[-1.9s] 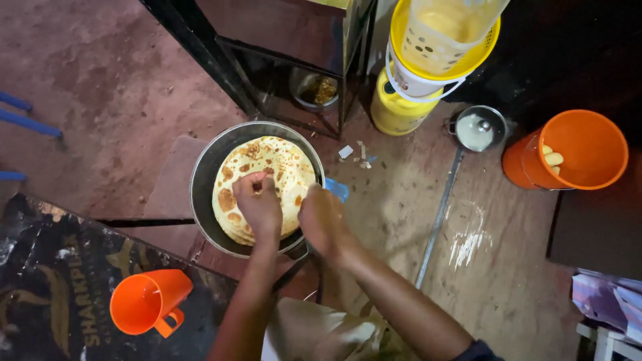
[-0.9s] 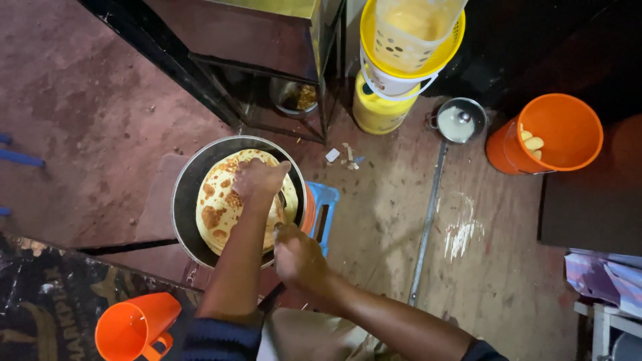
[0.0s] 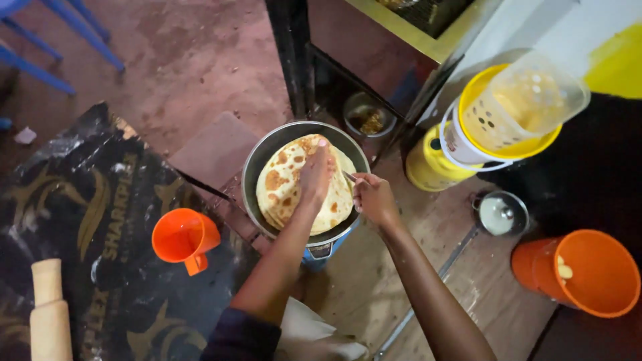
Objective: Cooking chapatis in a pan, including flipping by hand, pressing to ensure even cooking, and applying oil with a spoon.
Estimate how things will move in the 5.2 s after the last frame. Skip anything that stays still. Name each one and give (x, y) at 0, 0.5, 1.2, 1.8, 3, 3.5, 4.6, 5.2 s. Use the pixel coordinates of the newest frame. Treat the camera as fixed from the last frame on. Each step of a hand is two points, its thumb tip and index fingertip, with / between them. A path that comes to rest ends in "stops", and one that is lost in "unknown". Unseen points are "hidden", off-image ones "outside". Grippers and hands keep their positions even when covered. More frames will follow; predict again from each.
metal spoon: (350, 178) (297, 217) (324, 233) (310, 229) (361, 185) (360, 170) (319, 237) (312, 233)
left hand: (325, 141)/(333, 161) (251, 251)/(259, 263) (285, 204)/(294, 199) (318, 193)/(312, 216) (325, 192)/(328, 182) (335, 175)/(335, 156) (311, 174)/(322, 186) (319, 196)/(311, 208)
right hand: (361, 181)/(353, 176) (327, 226)/(315, 223) (341, 240)/(332, 235) (321, 246)/(319, 235) (386, 195)/(379, 193) (374, 171)/(367, 172) (344, 254)/(336, 246) (324, 252)/(316, 244)

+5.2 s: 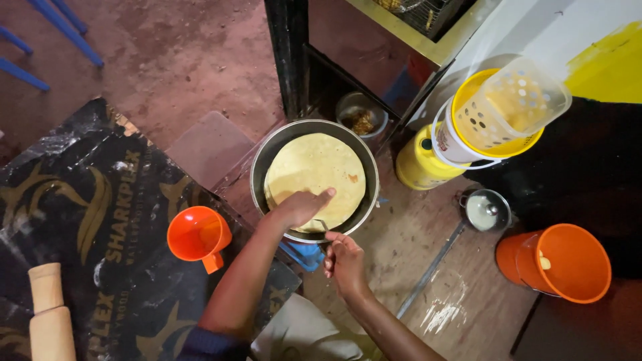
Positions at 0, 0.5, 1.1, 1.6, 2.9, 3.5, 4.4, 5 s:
orange plastic mug: (199, 235) (199, 235) (199, 235) (199, 235) (199, 235) (205, 232) (293, 202) (226, 239)
metal spoon: (323, 227) (330, 244) (277, 266) (282, 263) (249, 291) (273, 249) (319, 199) (330, 168)
left hand: (335, 189)/(322, 202) (323, 253)/(332, 254) (300, 263)/(303, 261) (298, 263)/(313, 271) (270, 287)/(299, 275) (228, 250)/(233, 240) (305, 225)/(307, 221) (238, 268)/(250, 259)
right hand: (336, 245)/(327, 237) (358, 289)/(360, 285) (307, 218)/(281, 194) (303, 213)/(279, 190) (307, 296)/(302, 289) (311, 266)/(309, 252) (357, 203)/(354, 198) (351, 178)/(344, 178)

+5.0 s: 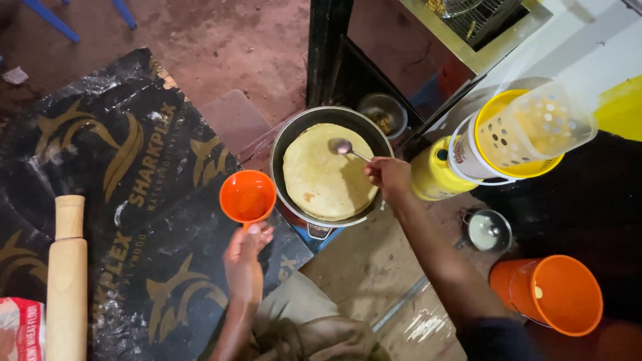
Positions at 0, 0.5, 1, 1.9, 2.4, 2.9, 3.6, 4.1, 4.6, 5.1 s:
orange plastic mug: (248, 198) (240, 200) (240, 197) (238, 196) (237, 194) (242, 190) (243, 190) (234, 189) (214, 188) (214, 191)
metal spoon: (353, 152) (354, 188) (363, 184) (356, 190) (329, 179) (350, 214) (341, 200) (379, 166) (390, 158) (391, 174)
left hand: (255, 228)/(266, 223) (248, 228)/(259, 223) (249, 226)/(260, 221) (247, 222)/(256, 217) (248, 218)/(256, 212) (253, 220)/(263, 217) (253, 216)/(263, 215) (244, 216)/(251, 213) (229, 213)/(223, 220) (336, 220)/(335, 216)
right hand: (372, 165)/(364, 164) (381, 179)/(374, 178) (385, 197)/(380, 198) (368, 214)/(371, 219) (358, 208)/(357, 212) (368, 231)/(369, 232) (367, 177)/(364, 181) (394, 177)/(393, 186) (403, 172)/(404, 177) (406, 182)/(402, 189)

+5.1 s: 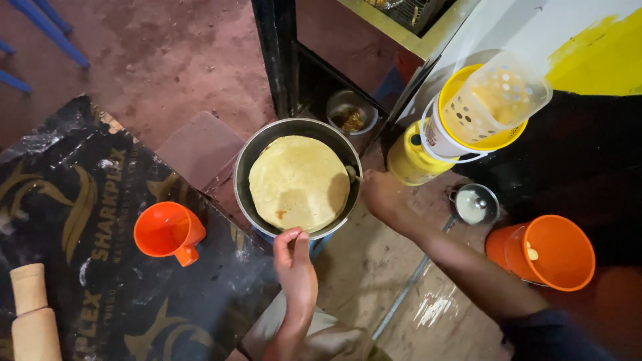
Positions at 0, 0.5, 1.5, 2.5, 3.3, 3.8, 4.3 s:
metal spoon: (354, 175) (345, 160) hidden (356, 188) (350, 191) (324, 190) (345, 197)
round brown-spotted chapati: hidden hidden (306, 153) (299, 182) (299, 182) (303, 177) (299, 181)
left hand: (301, 236)/(300, 232) (315, 207)/(314, 200) (318, 188)/(299, 164) (282, 281)/(275, 277) (300, 245)/(298, 241) (308, 172)/(296, 171) (313, 171)/(307, 170)
right hand: (369, 181)/(368, 188) (363, 164)/(358, 161) (331, 187)/(325, 179) (368, 207)/(359, 196) (359, 210)/(352, 203) (322, 224)/(318, 207) (349, 213)/(346, 202)

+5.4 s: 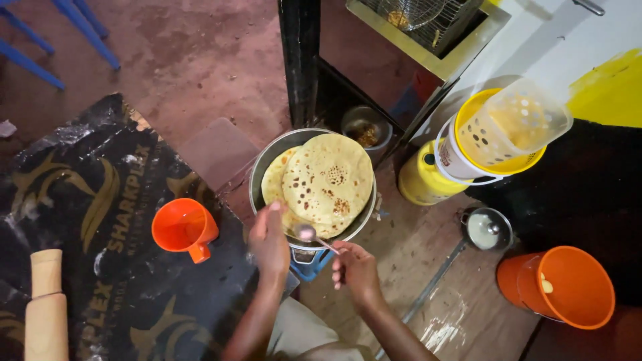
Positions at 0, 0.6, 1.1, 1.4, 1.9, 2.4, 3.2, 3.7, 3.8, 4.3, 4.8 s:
metal spoon: (318, 240) (329, 224) (309, 242) (361, 219) (356, 218) (357, 219) (264, 238) (262, 234) stops
round brown-spotted chapati: (327, 183) (328, 179) (314, 188) (310, 190) (308, 189) (310, 192) (312, 192) (313, 195) (313, 194) (318, 196) (318, 195)
left hand: (275, 206)/(288, 207) (340, 182)/(337, 187) (300, 199)/(301, 191) (319, 202)/(321, 195) (325, 201)/(335, 194) (337, 201)/(347, 203) (275, 257)/(283, 267) (272, 254)/(281, 265) (273, 254)/(281, 265) stops
right hand: (342, 251)/(332, 247) (340, 235)/(332, 231) (336, 256)/(322, 253) (371, 239)/(366, 232) (369, 242)/(359, 237) (373, 243)/(364, 240) (313, 230)/(286, 204) (276, 201)/(288, 163) (299, 211)/(281, 181) (292, 191)/(325, 163) (315, 222)/(292, 190)

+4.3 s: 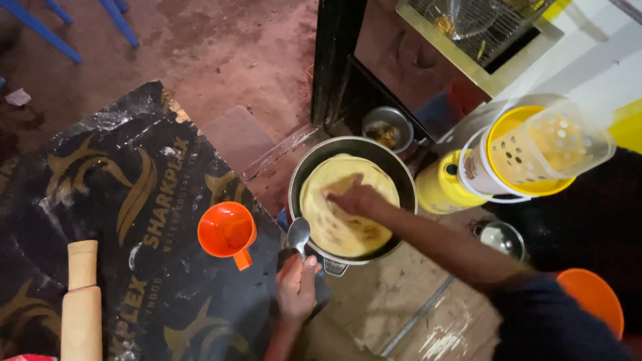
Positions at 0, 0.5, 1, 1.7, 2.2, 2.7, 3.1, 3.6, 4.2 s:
orange plastic mug: (227, 232) (227, 232) (227, 232) (227, 232) (227, 232) (222, 232) (264, 235) (332, 243) (368, 219)
metal spoon: (300, 239) (297, 240) (289, 238) (467, 250) (442, 241) (379, 244) (339, 250) (365, 262) (387, 230)
left hand: (309, 262)/(313, 271) (309, 262)/(312, 271) (311, 256)/(321, 257) (375, 187)/(328, 181) (391, 240)/(355, 187) (244, 255)/(248, 253) (280, 265)/(291, 262) (341, 281)/(347, 281) (364, 248)/(377, 259)
right hand: (325, 198)/(359, 171) (344, 231)/(323, 196) (365, 219)/(367, 207) (462, 284)/(449, 275) (447, 279)/(432, 267) (394, 288)/(395, 283) (372, 289)/(368, 257) (386, 275)/(374, 275) (430, 255)/(418, 251)

